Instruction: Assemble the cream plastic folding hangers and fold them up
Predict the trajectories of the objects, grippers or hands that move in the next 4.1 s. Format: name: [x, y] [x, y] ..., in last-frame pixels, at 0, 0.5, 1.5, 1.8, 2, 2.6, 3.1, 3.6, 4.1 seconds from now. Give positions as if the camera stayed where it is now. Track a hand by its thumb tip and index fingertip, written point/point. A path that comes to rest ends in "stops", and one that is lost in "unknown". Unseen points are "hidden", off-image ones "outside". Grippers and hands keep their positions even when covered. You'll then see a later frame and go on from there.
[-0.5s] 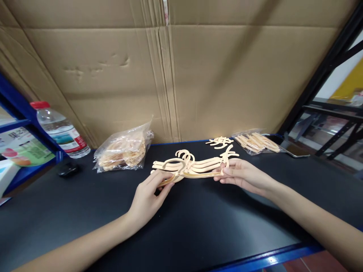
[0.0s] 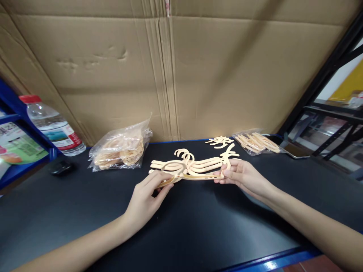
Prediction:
cream folding hanger: [183, 175] [177, 167] [193, 183] [193, 183] [193, 183] [193, 183] [187, 169] [187, 170] [186, 165]
cream folding hanger: [189, 169] [189, 169] [189, 169] [189, 169] [189, 169] [189, 169] [188, 163] [187, 164] [185, 161]
stack of cream folding hangers: [189, 162] [189, 162] [189, 162] [189, 162] [189, 162] [189, 162] [186, 156] stops
cream hanger extension piece: [227, 159] [230, 154] [244, 181] [249, 181] [249, 181] [247, 176] [245, 172] [245, 169] [241, 163]
left hand: [170, 184]/[173, 180] [167, 182]/[169, 173] [161, 238]/[168, 227] unknown
right hand: [221, 171]/[222, 170] [219, 166]/[221, 167] [246, 182]/[247, 179] [249, 172]/[249, 170] [250, 166]/[252, 166] [221, 179]/[216, 158] [204, 177]/[205, 155] [208, 176]/[203, 166] [211, 168]/[210, 172]

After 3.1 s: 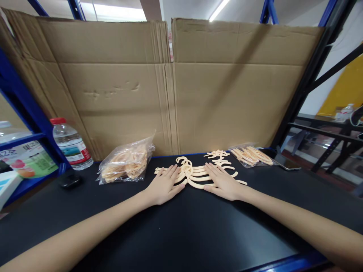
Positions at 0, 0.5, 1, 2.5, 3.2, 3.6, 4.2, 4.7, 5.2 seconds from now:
cream folding hanger: [188, 180] [187, 181] [186, 176] [186, 176] [186, 176] [186, 176] [186, 176] [186, 177] [193, 173]
cream folding hanger: [188, 175] [188, 176] [186, 172] [186, 172] [186, 172] [186, 172] [186, 172] [186, 173] [193, 169]
cream hanger extension piece: [240, 182] [238, 179] [234, 173] [227, 174] [227, 174] [227, 174] [227, 174] [233, 174] [238, 173]
left hand: [185, 185]/[182, 170] [169, 191]/[173, 183] [166, 190]/[172, 187] [170, 197]/[175, 201] [170, 198]/[174, 202] [170, 199]/[174, 202] [169, 198]/[174, 202] [170, 192]/[173, 184] [183, 180]/[179, 167]
right hand: [203, 188]/[204, 167] [206, 186]/[202, 177] [209, 178]/[208, 183] [208, 201]/[205, 205] [208, 200]/[206, 204] [208, 201]/[206, 205] [208, 198]/[206, 203] [207, 183]/[202, 179] [205, 179]/[204, 165]

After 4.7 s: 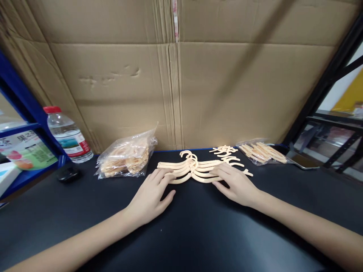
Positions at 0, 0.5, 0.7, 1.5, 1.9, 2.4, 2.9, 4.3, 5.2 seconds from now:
cream folding hanger: [191, 174] [198, 169] [199, 168] [198, 171] [198, 171] [198, 171] [198, 171] [200, 169] [215, 176]
cream folding hanger: [192, 169] [198, 164] stops
stack of cream folding hangers: [191, 163] [197, 159] stops
cream hanger extension piece: [247, 172] [250, 171] [250, 167] [244, 170] [244, 170] [244, 170] [244, 170] [248, 171] [261, 183]
cream hanger extension piece: hidden hidden hidden hidden hidden [218, 149] [203, 142] [150, 162] [159, 174]
left hand: [173, 190]/[177, 181] [187, 177]/[183, 162] [190, 174]/[185, 160] [183, 207]/[193, 205] [183, 207]/[193, 205] [184, 208]/[193, 205] [182, 202]/[190, 195] [166, 174]/[163, 172] [169, 187]/[165, 186]
right hand: [215, 181]/[209, 176] [213, 177]/[210, 161] [214, 174]/[211, 160] [224, 145]/[222, 147] [219, 148]/[220, 148] [217, 149]/[218, 149] [205, 145]/[204, 147] [207, 174]/[210, 176] [219, 176]/[217, 182]

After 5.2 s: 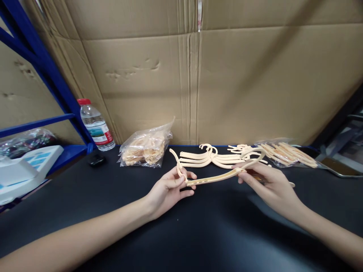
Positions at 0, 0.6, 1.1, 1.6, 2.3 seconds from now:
cream folding hanger: [237, 172] [237, 174] [238, 179] [238, 180] [238, 163]
cream hanger extension piece: [290, 184] [292, 185] [291, 185] [293, 190] [296, 190]
cream hanger extension piece: [178, 165] [180, 165] [181, 165] [168, 171] [174, 181]
left hand: [188, 178]/[184, 177] [188, 181]/[184, 181] [192, 183]/[186, 183] [193, 181]/[183, 182] [214, 245]/[227, 229]
right hand: [241, 172]/[238, 178] [241, 177]/[234, 175] [241, 182]/[237, 186] [239, 184]/[234, 184] [240, 165]/[246, 163]

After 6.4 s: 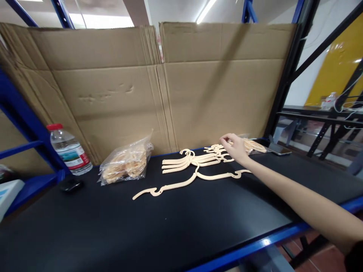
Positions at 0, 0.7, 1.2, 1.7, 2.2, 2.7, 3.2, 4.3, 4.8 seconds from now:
cream folding hanger: [191, 162] [191, 162] [191, 162] [191, 163] [191, 163] [192, 147] [204, 151] [211, 170] [209, 178]
cream hanger extension piece: hidden [209, 148] [204, 137] [173, 179] [154, 171] [150, 174] [146, 176] [151, 179] [147, 182]
right hand: [223, 140]/[220, 143] [207, 148]/[207, 147] [203, 134]/[204, 136] [172, 169]/[172, 170] [202, 166]/[202, 167] [201, 154]/[202, 155] [210, 162]/[206, 159] [214, 172]/[209, 174] [214, 180]/[204, 179]

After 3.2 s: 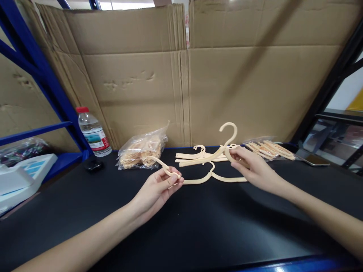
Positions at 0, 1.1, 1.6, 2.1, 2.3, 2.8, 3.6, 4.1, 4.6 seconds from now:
cream folding hanger: [225, 149] [234, 171] [232, 180] [231, 180] [231, 183] [229, 179] [230, 157] [216, 173] [212, 172]
cream hanger extension piece: [150, 186] [150, 186] [150, 186] [150, 186] [150, 186] [150, 186] [150, 186] [150, 186] [161, 183]
cream hanger extension piece: [164, 167] [170, 171] [165, 173] [165, 174] [164, 173] [156, 175] [161, 168] [163, 182] [166, 179]
left hand: [181, 176]/[177, 174] [184, 183]/[180, 182] [183, 186]/[177, 186] [183, 189]/[175, 187] [182, 189]/[172, 187] [180, 185]/[171, 185] [189, 194]/[187, 198] [196, 233]/[207, 205] [198, 222]/[202, 191]
right hand: [233, 162]/[228, 158] [238, 174]/[232, 175] [237, 183]/[227, 180] [237, 184]/[227, 180] [237, 187]/[226, 182] [234, 186]/[229, 182] [232, 171]/[229, 165] [223, 180]/[218, 178] [224, 184]/[217, 172]

